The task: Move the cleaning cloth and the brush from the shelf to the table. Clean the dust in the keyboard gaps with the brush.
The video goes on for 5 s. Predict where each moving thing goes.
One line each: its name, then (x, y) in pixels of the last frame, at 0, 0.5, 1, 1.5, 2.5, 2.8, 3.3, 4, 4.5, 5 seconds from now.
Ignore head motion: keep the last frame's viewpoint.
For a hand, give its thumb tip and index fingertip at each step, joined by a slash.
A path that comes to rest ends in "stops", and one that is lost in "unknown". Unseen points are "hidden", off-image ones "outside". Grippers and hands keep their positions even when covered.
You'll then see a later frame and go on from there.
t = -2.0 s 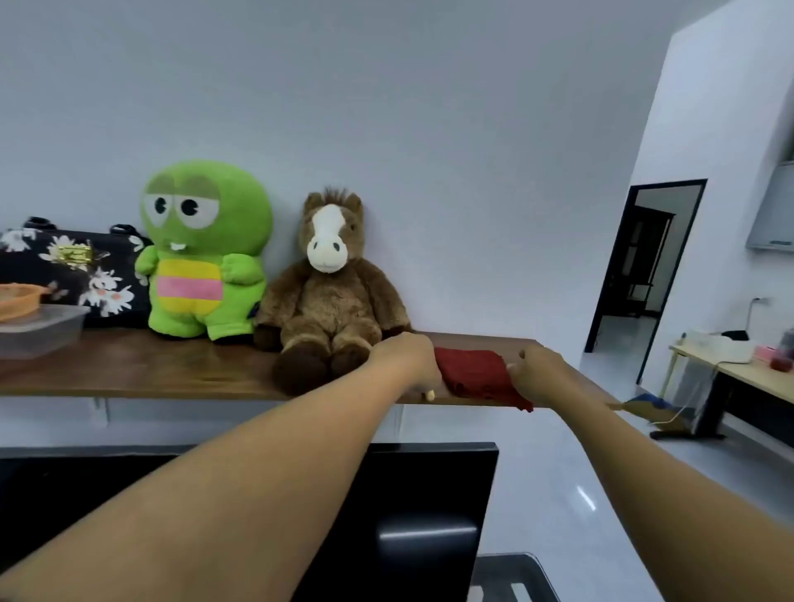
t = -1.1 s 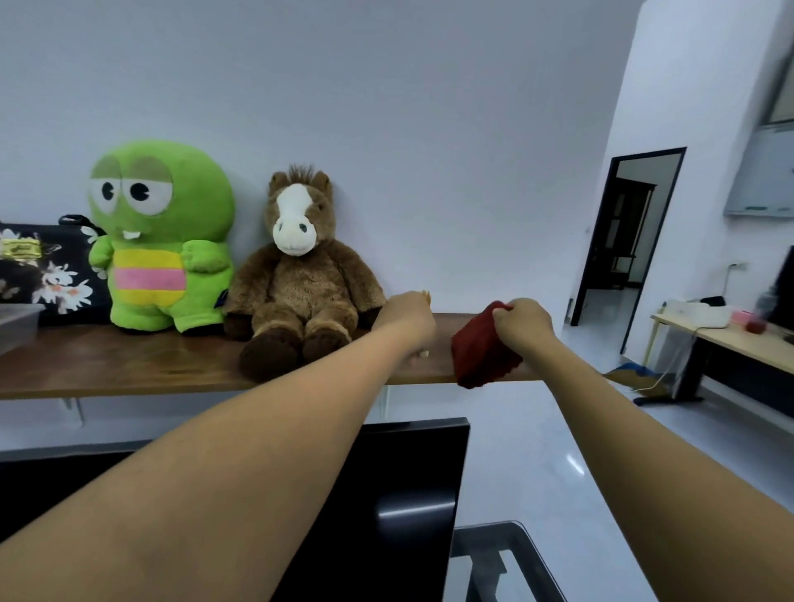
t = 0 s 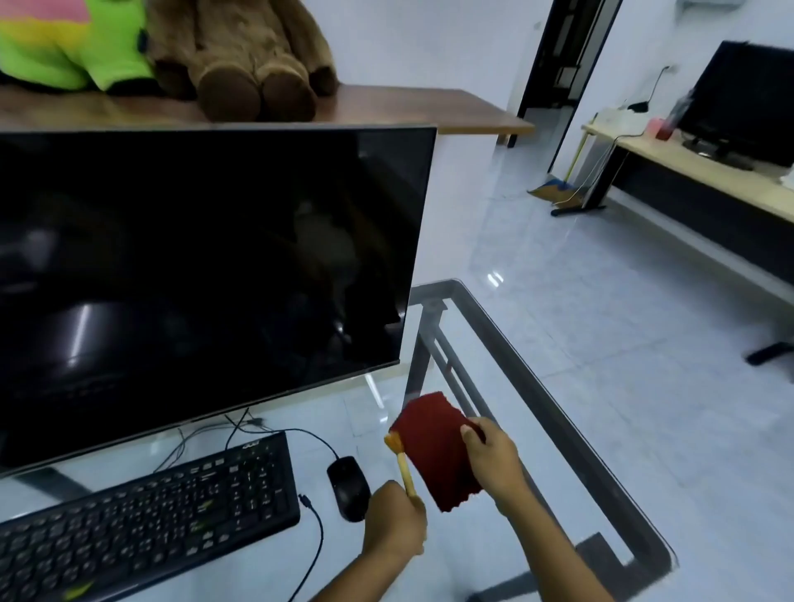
red cleaning cloth: (438, 447) (450, 464) (464, 460) stops
small yellow-handled brush: (404, 470) (410, 469) (407, 475) (323, 443) (38, 522) (15, 558) (16, 574) (51, 519) (0, 491) (45, 486)
left hand: (410, 493)/(411, 509) (421, 490)/(411, 493) (406, 472)/(392, 464) (240, 485)/(238, 474) outside outside outside outside outside outside
right hand: (467, 427)/(458, 427) (474, 456)/(475, 457) (409, 463)/(419, 460) (334, 449)/(334, 454) (44, 516)/(33, 520) (26, 548)/(12, 556) (29, 553)/(16, 563) (60, 503)/(47, 512) (5, 486)/outside (47, 486)/(27, 498)

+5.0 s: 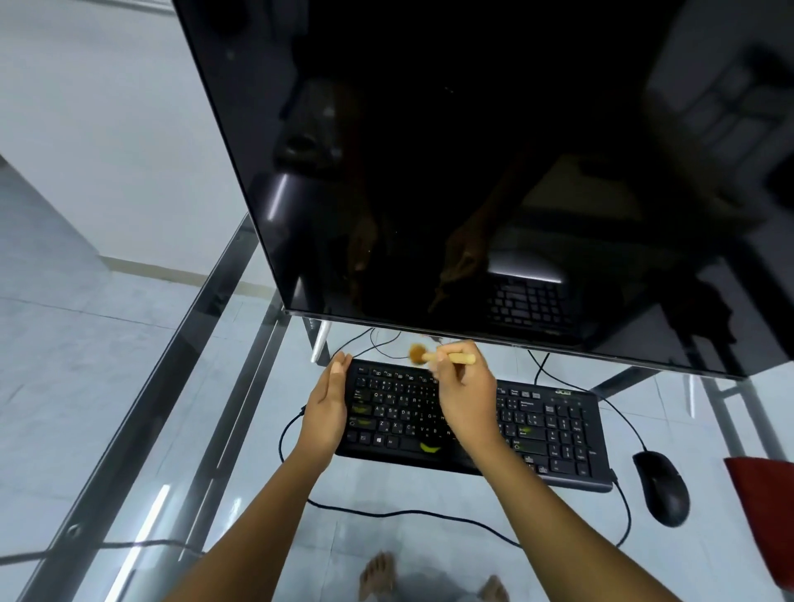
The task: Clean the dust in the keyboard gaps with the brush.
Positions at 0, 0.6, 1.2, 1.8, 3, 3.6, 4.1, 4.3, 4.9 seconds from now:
small yellow-handled brush: (443, 357) (409, 428) (445, 377) (402, 366) (424, 386) (408, 382) (459, 402) (481, 392) (513, 417)
left hand: (338, 361)/(347, 351) (339, 363)/(351, 355) (341, 389)/(348, 360) (338, 391)/(348, 361) (338, 389)/(347, 360) (338, 387)/(346, 358) (420, 407)/(410, 351) (427, 412)/(418, 358) (430, 402)/(432, 365)
right hand: (439, 358)/(433, 362) (413, 405)/(409, 414) (442, 370)/(438, 378) (405, 357)/(408, 362) (417, 376)/(418, 386) (415, 371)/(417, 374) (466, 391)/(467, 394) (486, 383)/(486, 388) (515, 412)/(512, 414)

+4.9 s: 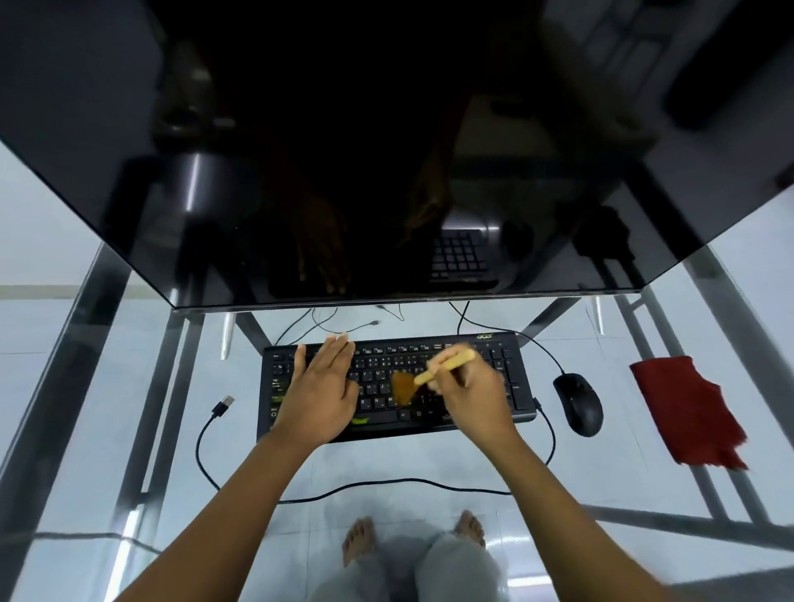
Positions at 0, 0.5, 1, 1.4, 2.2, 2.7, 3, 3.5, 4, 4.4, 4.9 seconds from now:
small yellow-handled brush: (433, 372) (443, 379) (456, 339) (502, 348) (519, 373) (532, 398) (542, 398) (518, 350) (515, 352) (544, 385) (550, 376)
left hand: (351, 375)/(351, 336) (364, 371)/(364, 331) (399, 390)/(371, 333) (460, 398)/(431, 329) (466, 422)/(445, 332) (466, 424)/(445, 333) (467, 424)/(444, 333) (467, 424)/(444, 333) (466, 423)/(444, 333) (457, 414)/(433, 334) (434, 412)/(405, 339)
right hand: (435, 367)/(432, 369) (444, 364)/(442, 370) (458, 331)/(454, 336) (516, 339)/(508, 343) (527, 360)/(524, 366) (545, 382)/(540, 387) (546, 384)/(544, 391) (525, 340)/(521, 346) (519, 342)/(516, 348) (550, 380)/(543, 385) (550, 370)/(544, 374)

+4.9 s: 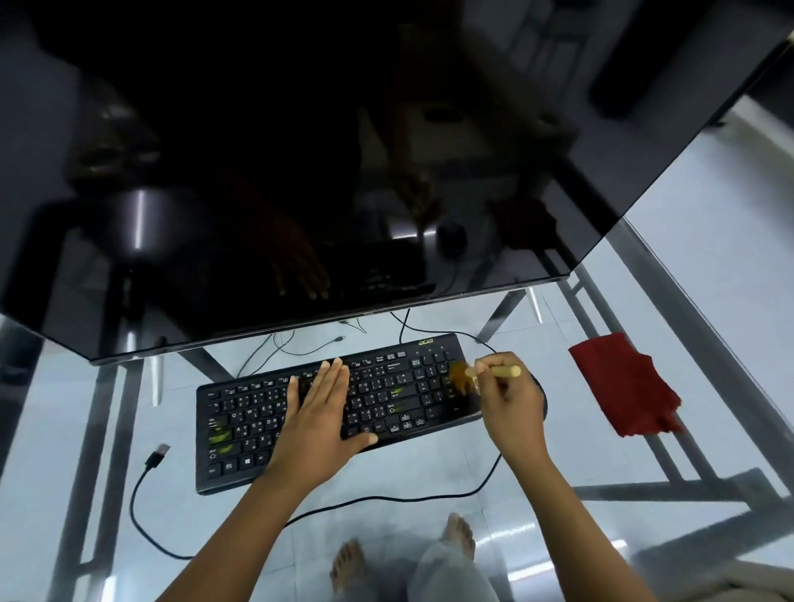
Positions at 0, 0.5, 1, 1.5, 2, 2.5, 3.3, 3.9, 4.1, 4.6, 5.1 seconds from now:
small yellow-handled brush: (484, 372) (430, 349) (363, 363) (324, 384) (294, 401) (259, 371) (255, 374) (225, 448) (273, 407) (314, 359) (351, 351)
left hand: (378, 426)/(342, 356) (328, 425)/(284, 366) (238, 447)/(185, 407) (258, 473)/(182, 425) (258, 473)/(182, 425) (258, 471)/(183, 425) (256, 469)/(176, 423) (266, 473)/(187, 422) stops
right hand: (483, 367)/(478, 372) (428, 360)/(417, 355) (367, 362)/(358, 365) (328, 381)/(317, 387) (298, 394)/(290, 399) (262, 364)/(251, 370) (260, 377)/(247, 382) (219, 444)/(215, 449) (271, 400)/(264, 409) (316, 355)/(306, 359) (350, 347)/(343, 353)

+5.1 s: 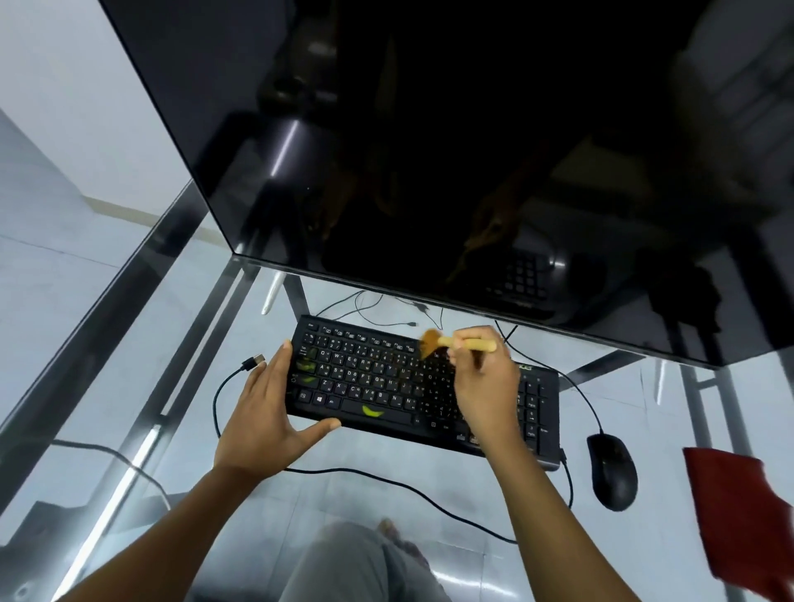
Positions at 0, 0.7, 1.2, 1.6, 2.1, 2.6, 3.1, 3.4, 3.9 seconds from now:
small yellow-handled brush: (457, 343) (436, 360) (345, 376) (371, 354) (364, 330) (391, 348) (435, 392) (466, 398) (479, 365)
left hand: (339, 420)/(288, 342) (340, 418)/(288, 340) (340, 419)/(290, 342) (341, 418)/(288, 341) (341, 418)/(288, 340) (339, 419)/(288, 340) (338, 420)/(287, 343) (341, 413)/(279, 335) (456, 430)/(432, 335)
right hand: (456, 338)/(450, 341) (439, 358)/(432, 359) (340, 360)/(341, 368) (364, 345)/(362, 355) (363, 321)/(357, 327) (393, 343)/(386, 348) (442, 385)/(434, 390) (471, 391)/(465, 395) (488, 363)/(481, 365)

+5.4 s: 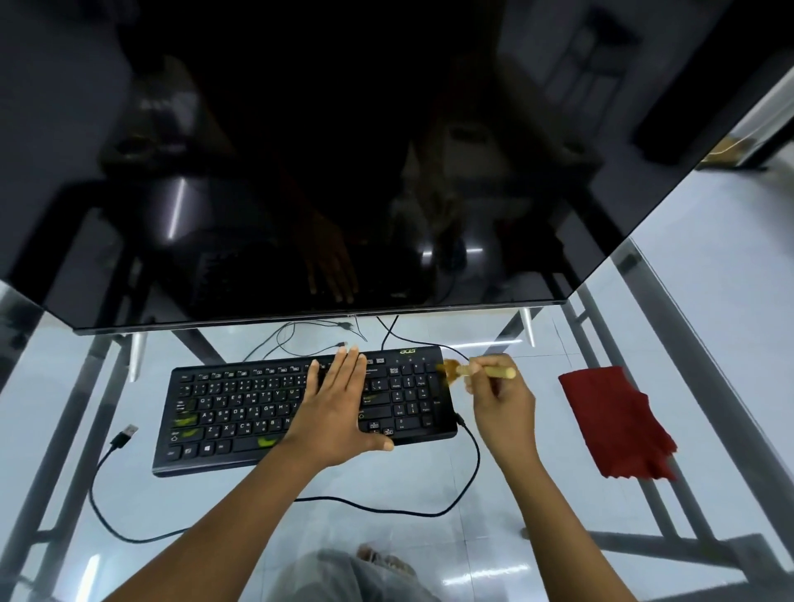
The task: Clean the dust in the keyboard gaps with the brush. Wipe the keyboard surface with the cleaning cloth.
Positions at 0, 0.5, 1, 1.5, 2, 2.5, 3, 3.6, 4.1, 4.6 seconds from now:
red cleaning cloth: (617, 422) (617, 422) (617, 422) (617, 422) (616, 412) (474, 336) (418, 389) (421, 402) (421, 389) (407, 386)
small yellow-handled brush: (475, 370) (434, 353) (482, 397) (558, 415) (554, 423) stops
left hand: (398, 438)/(361, 348) (385, 443)/(339, 353) (397, 426)/(352, 353) (527, 393)/(513, 342) (509, 401)/(492, 351) (371, 417)/(331, 355) (358, 440)/(310, 352) (358, 442)/(310, 356) stops
right hand: (476, 367)/(471, 369) (432, 351)/(424, 354) (487, 407)/(483, 399) (560, 425)/(574, 418) (587, 397)/(604, 379) (479, 349)/(475, 324) (388, 381)/(387, 355) (400, 389)/(395, 357) (380, 375)/(380, 351) (364, 378)/(377, 381)

